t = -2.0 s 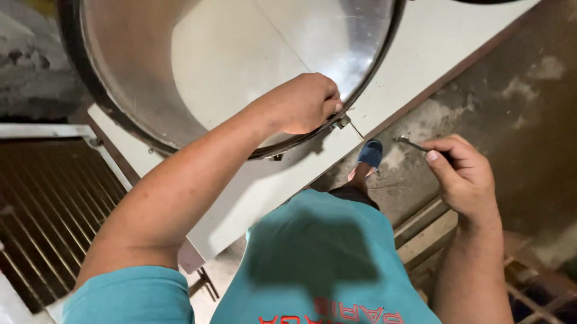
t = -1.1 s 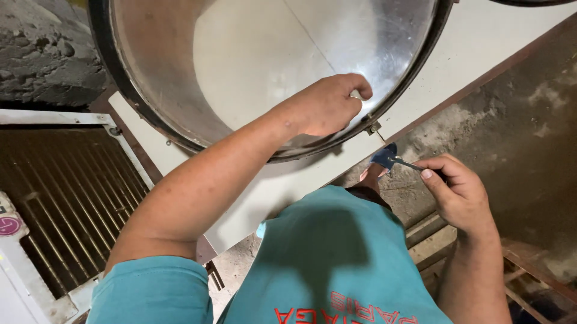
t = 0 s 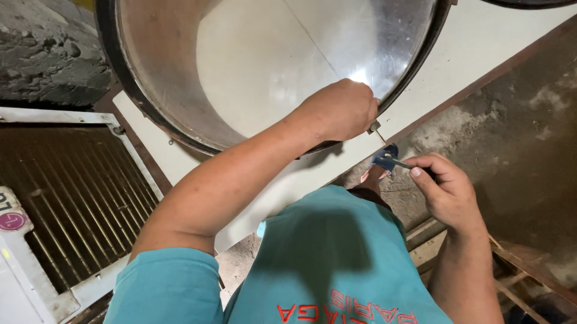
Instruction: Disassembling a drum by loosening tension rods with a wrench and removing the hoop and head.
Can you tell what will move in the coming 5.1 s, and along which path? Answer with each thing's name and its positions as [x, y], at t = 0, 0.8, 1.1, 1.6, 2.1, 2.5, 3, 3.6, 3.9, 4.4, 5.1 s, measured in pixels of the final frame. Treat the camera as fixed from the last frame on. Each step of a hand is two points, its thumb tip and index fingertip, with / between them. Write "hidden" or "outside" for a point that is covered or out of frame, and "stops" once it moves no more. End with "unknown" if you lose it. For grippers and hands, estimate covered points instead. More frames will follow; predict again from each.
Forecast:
small steel wrench: [406, 166] [404, 175] [405, 177] [412, 178] [389, 133] [400, 132] [377, 142] [445, 148] [449, 198] [387, 232] [360, 221]
small metal tension bolt: hidden hidden hidden hidden hidden hidden hidden [397, 138] [389, 165] [373, 180] [340, 178]
left hand: [361, 111]/[354, 124] [372, 97]/[348, 119] [354, 103]/[373, 94] [358, 85]/[348, 111] [372, 107]/[370, 110] [367, 102]/[366, 112] [364, 104]/[366, 115] [356, 95]/[370, 111] [352, 138]/[368, 133] [365, 174]/[378, 165] [325, 174]/[334, 161]
right hand: [413, 170]/[405, 165] [414, 181]/[406, 175] [414, 185]/[408, 176] [414, 182]/[407, 173] [367, 131]/[384, 118] [371, 124]/[382, 116] [380, 129]/[378, 123] [401, 140]/[399, 138] [394, 163]/[401, 153] [374, 185]/[378, 177] [351, 179]/[347, 175]

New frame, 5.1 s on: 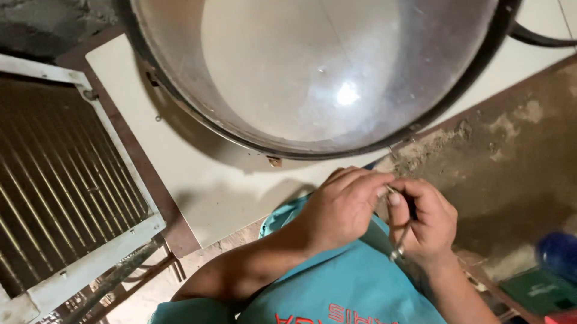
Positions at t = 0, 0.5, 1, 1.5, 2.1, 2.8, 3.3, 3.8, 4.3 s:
small steel wrench: [403, 236] [456, 232] [499, 183] [491, 195] [518, 236] [522, 253] [460, 244] [428, 262] [435, 254]
small metal tension bolt: [390, 190] [436, 174] [459, 152] [451, 164] [480, 201] [485, 220] [427, 204] [414, 211] [403, 213]
left hand: [383, 185]/[394, 173] [345, 151]/[363, 147] [400, 145]/[403, 139] [422, 113]/[412, 132] [408, 119]/[406, 124] [417, 109]/[404, 121] [418, 176]/[423, 172] [405, 205]/[411, 198] [404, 225]/[401, 208]
right hand: [397, 192]/[390, 186] [439, 175]/[442, 171] [466, 154]/[465, 152] [458, 167]/[455, 162] [487, 206]/[481, 199] [491, 222]/[487, 217] [429, 209]/[433, 200] [409, 213]/[418, 206] [406, 211]/[406, 205]

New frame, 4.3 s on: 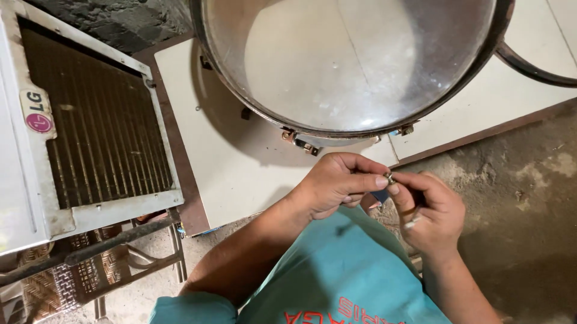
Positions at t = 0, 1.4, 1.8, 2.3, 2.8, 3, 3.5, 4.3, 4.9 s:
small steel wrench: [415, 219] [487, 69] [540, 31] [536, 38] [533, 55] [526, 69] [521, 90] [538, 83] [530, 96]
small metal tension bolt: [389, 178] [471, 92] [520, 57] [528, 56] [523, 66] [520, 70] [515, 81] [530, 81] [527, 83]
left hand: [387, 183]/[387, 173] [456, 92]/[447, 86] [510, 78]/[498, 59] [526, 68]/[528, 53] [518, 68]/[505, 71] [508, 75]/[503, 68] [509, 87]/[509, 76] [534, 81]/[540, 70] [520, 87]/[540, 70]
right hand: [392, 179]/[393, 174] [480, 91]/[471, 85] [533, 52]/[520, 50] [538, 48]/[532, 53] [542, 51]/[530, 58] [532, 61]/[520, 64] [521, 76]/[516, 70] [534, 71]/[521, 85] [528, 82]/[514, 83]

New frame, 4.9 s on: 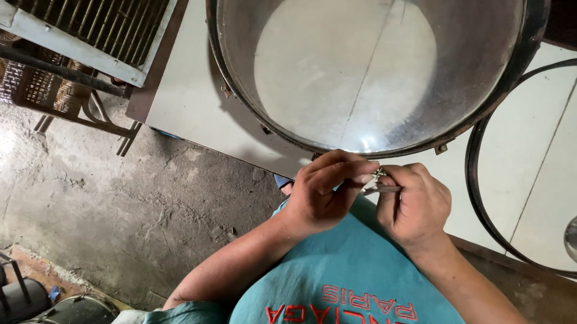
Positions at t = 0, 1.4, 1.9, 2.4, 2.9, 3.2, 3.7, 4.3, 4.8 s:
small steel wrench: [382, 189] [390, 168] [382, 176] [382, 172] [397, 169] [405, 162] [387, 187] [394, 159] [389, 173]
small metal tension bolt: [379, 174] [371, 174] [371, 174] [371, 173] [375, 177] [375, 183] [373, 182] [379, 188] [368, 182]
left hand: [365, 170]/[378, 165] [367, 167]/[370, 167] [364, 168]/[365, 169] [364, 174]/[362, 170] [369, 182]/[368, 176] [370, 184]/[369, 180] [365, 182]/[373, 175] [367, 191]/[376, 187] [363, 179]/[368, 174]
right hand: [387, 177]/[384, 171] [384, 170]/[380, 186] [382, 176]/[382, 175] [379, 175]/[379, 176] [384, 177]/[372, 182] [390, 176]/[371, 187] [384, 181]/[381, 185] [384, 172]/[379, 198] [374, 184]/[365, 197]

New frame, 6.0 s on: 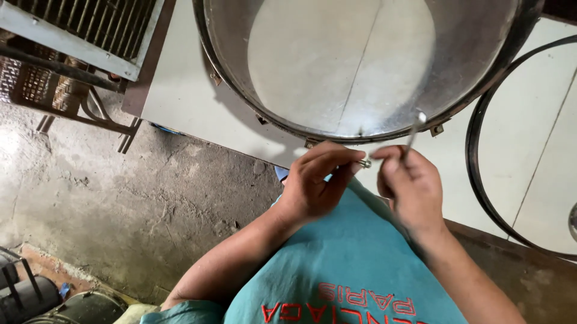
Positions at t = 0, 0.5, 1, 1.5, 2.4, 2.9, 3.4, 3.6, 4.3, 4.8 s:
small steel wrench: [411, 140] [418, 165] [442, 165] [441, 179] [498, 202] outside [526, 182] [527, 175] [527, 181] [527, 181]
black drum hoop: [368, 25] [368, 25] [368, 25] [368, 25] [368, 25] [368, 25] [368, 25] [368, 25] outside outside
small metal tension bolt: [364, 163] [375, 175] [399, 189] [413, 196] [462, 199] hidden hidden hidden hidden hidden
left hand: [358, 161]/[363, 158] [371, 173]/[382, 167] [391, 190]/[401, 181] [419, 198]/[426, 193] [457, 214]/[479, 183] [546, 246]/[556, 223] [528, 248]/[532, 228] [477, 238]/[480, 220] [238, 82]/[197, 54] [224, 88]/[181, 33]
right hand: [388, 160]/[375, 158] [385, 170]/[379, 172] [413, 181]/[398, 176] [415, 184]/[404, 191] [465, 207]/[455, 200] outside [532, 194]/[523, 190] [527, 195]/[524, 186] [460, 68]/[479, 55] [461, 78]/[485, 47]

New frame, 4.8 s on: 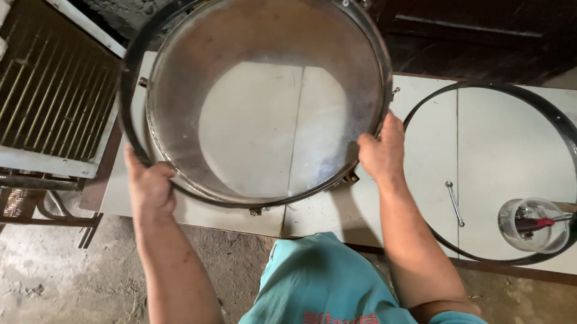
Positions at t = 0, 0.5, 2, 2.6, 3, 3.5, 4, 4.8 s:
black drum hoop: [256, 83] [231, 57] [333, 120] [347, 130] [353, 139] [385, 145] [395, 144] [423, 142]
left hand: [178, 178]/[135, 141] [172, 208]/[88, 177] [260, 253]/[215, 207] [285, 265]/[240, 208] [290, 266]/[248, 207] [319, 258]/[289, 190] [324, 235]/[299, 179] [370, 252]/[337, 197]
right hand: [365, 139]/[374, 116] [375, 137]/[403, 96] [503, 78]/[528, 43] [497, 43]/[504, 25] [484, 71]/[474, 58] [528, 95]/[526, 90] outside [528, 220]/[519, 209]

